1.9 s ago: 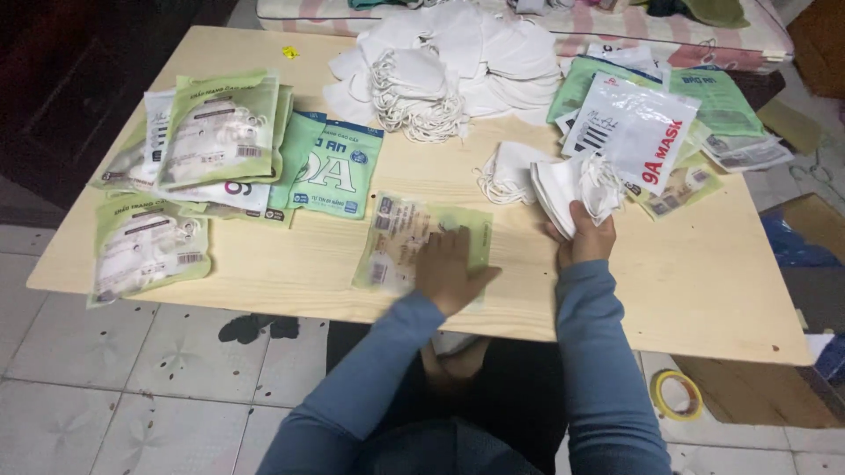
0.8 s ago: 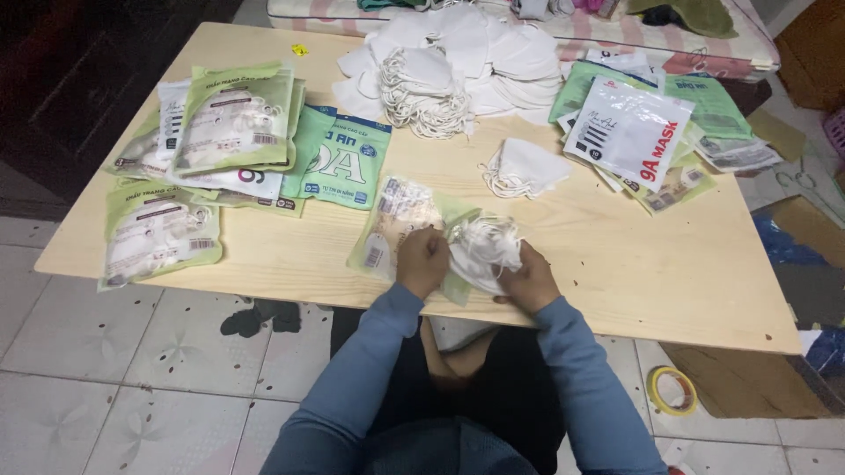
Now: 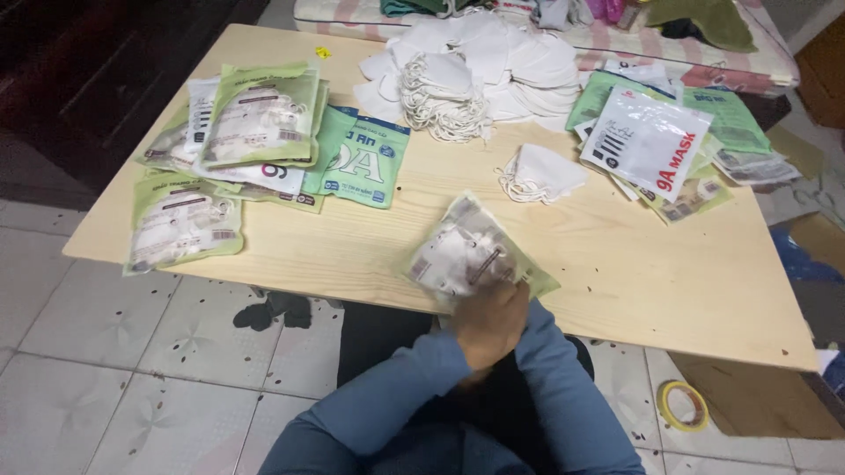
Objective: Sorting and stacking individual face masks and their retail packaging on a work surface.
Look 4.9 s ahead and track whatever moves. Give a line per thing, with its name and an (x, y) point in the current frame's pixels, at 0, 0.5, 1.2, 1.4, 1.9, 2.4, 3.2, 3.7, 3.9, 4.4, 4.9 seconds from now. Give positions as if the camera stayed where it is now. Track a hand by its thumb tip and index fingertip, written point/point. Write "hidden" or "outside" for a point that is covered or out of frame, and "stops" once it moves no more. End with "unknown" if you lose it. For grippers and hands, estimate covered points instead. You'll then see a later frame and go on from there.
light green mask pouch: (475, 257) (456, 284) (275, 116) (261, 117) stops
bunch of white masks: (465, 257) (440, 290) (276, 117) (259, 121) stops
white face mask: (544, 173) (544, 173) (544, 173) (544, 173) (544, 173) (540, 177) (497, 180) (499, 186) (495, 185) (479, 177) hidden
white face mask: hidden hidden hidden hidden hidden hidden (551, 161) (551, 161) (543, 166) (535, 155) (493, 183)
left hand: (529, 301)/(519, 269) (427, 271)/(423, 255) (308, 167)/(297, 127) (372, 159)/(344, 103) (486, 172)/(490, 170) (478, 170)/(483, 171) (487, 161)/(492, 160) (484, 172)/(486, 169) (473, 163)/(479, 165) (459, 157)/(469, 157) (471, 161)/(481, 162)
right hand: (475, 273)/(478, 263) (471, 256)/(468, 239) (483, 240)/(481, 229) (535, 202)/(537, 195) (545, 178)/(576, 157) (562, 186)/(577, 169) (529, 178)/(528, 173) (544, 184)/(585, 160) (552, 185)/(580, 164) (568, 161)/(574, 157) (519, 183)/(519, 180)

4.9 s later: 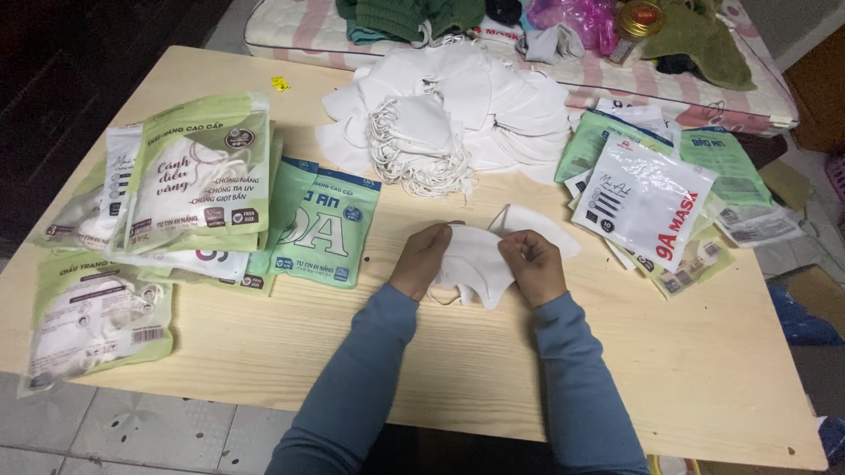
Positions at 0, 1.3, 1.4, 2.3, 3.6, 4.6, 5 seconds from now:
white face mask: (475, 263) (459, 262) (458, 262) hidden hidden hidden hidden
white face mask: (539, 228) (524, 234) (532, 230) (468, 261) hidden hidden hidden
white face mask: hidden hidden hidden (527, 226) (472, 253) (467, 268) (465, 268)
left hand: (450, 227)/(462, 224) (441, 228)/(440, 222) (435, 228)/(437, 221) (441, 228)/(445, 224) (437, 224)/(439, 223) (448, 237)/(451, 233) (446, 237)/(448, 232)
right hand: (503, 244)/(504, 240) (558, 234)/(567, 232) (568, 230)/(573, 229) (523, 236)/(525, 235) (490, 245)/(501, 230) (542, 242)/(571, 218) (567, 227)/(572, 221)

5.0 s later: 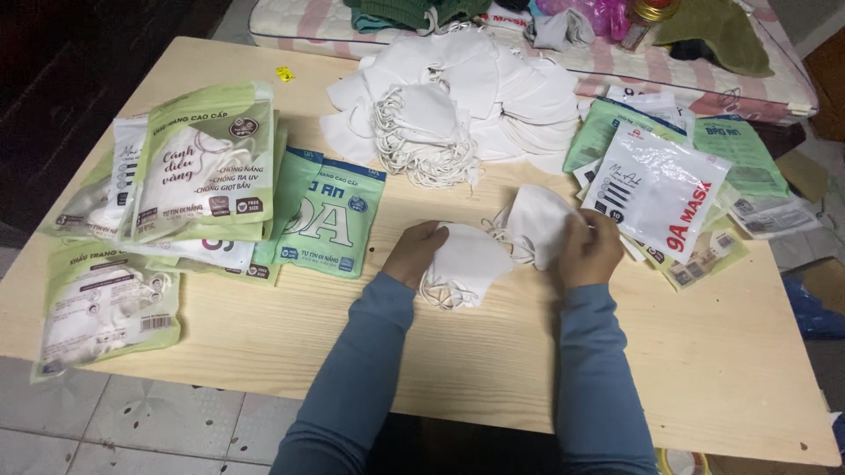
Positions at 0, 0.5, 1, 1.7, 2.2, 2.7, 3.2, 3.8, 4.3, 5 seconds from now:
white face mask: (541, 223) (476, 253) (473, 259) (471, 265) hidden hidden hidden hidden hidden hidden
white face mask: hidden (535, 221) (535, 221) (533, 227) (501, 242) (465, 254) (465, 255) (451, 256) hidden hidden
white face mask: hidden hidden hidden hidden hidden (519, 212) (519, 212) (506, 235) (474, 258) (471, 261)
left hand: (449, 228)/(452, 224) (446, 219)/(448, 219) (454, 229)/(456, 224) (444, 243)/(465, 237) (445, 226)/(456, 221) (444, 221)/(446, 221) (442, 219)/(441, 223) (434, 218)/(437, 221) (452, 225)/(447, 224) (443, 240)/(458, 228)
right hand: (573, 219)/(578, 213) (504, 235)/(509, 229) (549, 225)/(562, 217) (567, 223)/(575, 218) (539, 224)/(545, 220) (503, 237)/(506, 232) (506, 239)/(511, 237) (536, 227)/(543, 226) (507, 241)/(512, 237) (536, 241)/(556, 228)

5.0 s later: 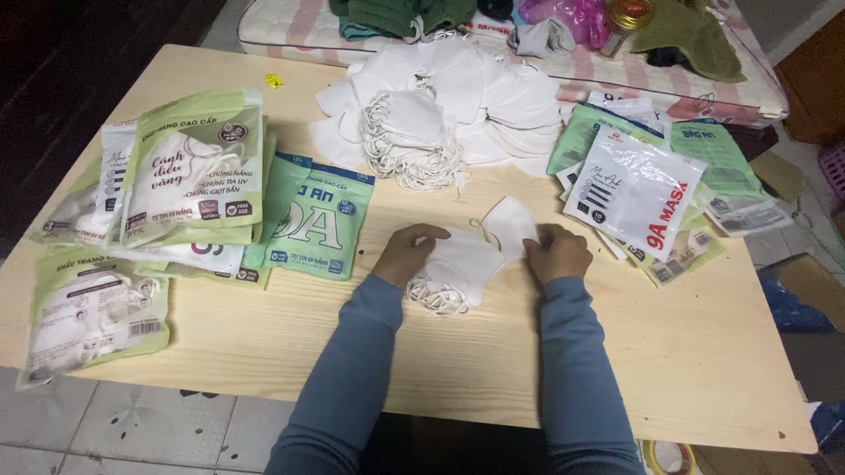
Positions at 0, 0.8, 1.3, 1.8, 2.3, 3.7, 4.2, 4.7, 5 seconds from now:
bunch of white masks: hidden (402, 125) (384, 123) (359, 112) (430, 111) (542, 264) stops
white face mask: (511, 226) (450, 252) (454, 255) (457, 257) (460, 260) (446, 265) (451, 258) hidden hidden
white face mask: hidden hidden hidden hidden hidden hidden (518, 252) (468, 263) (448, 247)
left hand: (433, 244)/(448, 232) (447, 228)/(435, 230) (434, 233)/(437, 239) (424, 229)/(439, 233) (441, 236)/(443, 243) (432, 242)/(429, 239) (435, 233)/(441, 227) (447, 240)/(458, 235) (420, 221)/(431, 214)
right hand: (525, 244)/(544, 231) (474, 241)/(484, 223) (407, 120)/(447, 119) (394, 143)/(421, 122) (490, 134)/(510, 115) (544, 251)/(558, 234) (549, 232)/(552, 229) (494, 244)/(501, 239) (538, 238)/(553, 228)

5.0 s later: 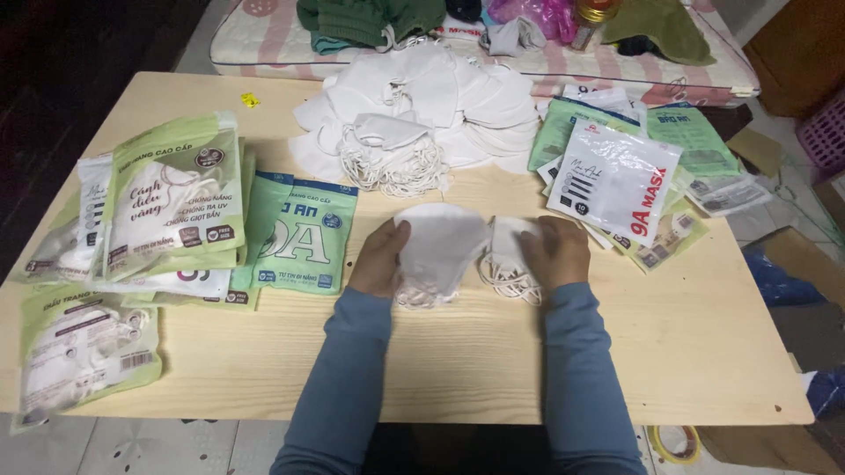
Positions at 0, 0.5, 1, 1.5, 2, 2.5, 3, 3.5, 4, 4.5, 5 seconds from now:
white face mask: (512, 245) (515, 244) (462, 259) (449, 259) (443, 263) (439, 261) (442, 262) hidden hidden hidden hidden
white face mask: hidden hidden hidden hidden (516, 243) (519, 230) (523, 247) (459, 262) (446, 263) (444, 267) (441, 267)
left hand: (411, 224)/(420, 216) (423, 234)/(428, 229) (429, 231)/(434, 227) (426, 233)/(427, 225) (426, 237)/(428, 231) (423, 234)/(420, 229) (423, 235)/(424, 230) (423, 230)/(425, 224) (426, 236)/(432, 230) (421, 246)/(419, 209) (424, 241)/(433, 234)
right hand: (526, 231)/(540, 219) (531, 237)/(545, 225) (489, 238)/(498, 232) (512, 226)/(510, 225) (518, 246)/(549, 220) (554, 215)/(562, 211) (556, 233)/(562, 227) (490, 238)/(492, 232) (518, 225)/(522, 221) (535, 245)/(554, 222) (541, 222)/(551, 213)

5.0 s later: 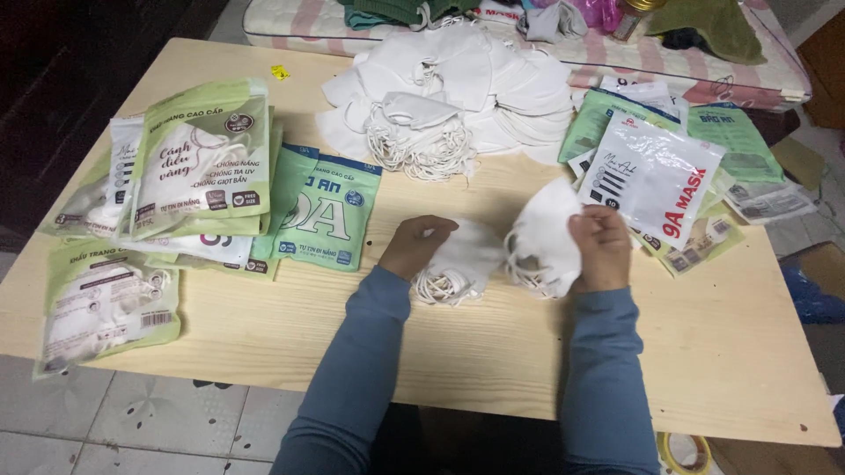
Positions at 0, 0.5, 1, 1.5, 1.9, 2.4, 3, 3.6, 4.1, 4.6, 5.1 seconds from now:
white face mask: (549, 236) (466, 250) (489, 237) (472, 263) (469, 246) (471, 245) hidden hidden hidden hidden hidden
white face mask: hidden hidden hidden hidden (534, 239) (537, 237) (492, 238) (467, 247) (472, 252) (474, 253) hidden
white face mask: hidden hidden hidden hidden hidden hidden hidden hidden (536, 239) (547, 226) (473, 258)
left hand: (449, 229)/(458, 223) (447, 209)/(455, 220) (441, 217)/(447, 220) (459, 224)/(459, 232) (443, 219)/(438, 212) (452, 217)/(451, 212) (450, 218)/(457, 210) (449, 221)/(452, 213) (448, 225)/(452, 204) (449, 230)/(462, 222) (456, 224)/(459, 226)
right hand: (571, 218)/(581, 210) (498, 235)/(500, 229) (538, 221)/(543, 216) (490, 243)/(492, 230) (553, 231)/(563, 216) (548, 244)/(565, 233) (503, 232)/(511, 210) (518, 225)/(525, 208) (549, 240)/(572, 216) (579, 209)/(586, 209) (501, 234)/(502, 229)

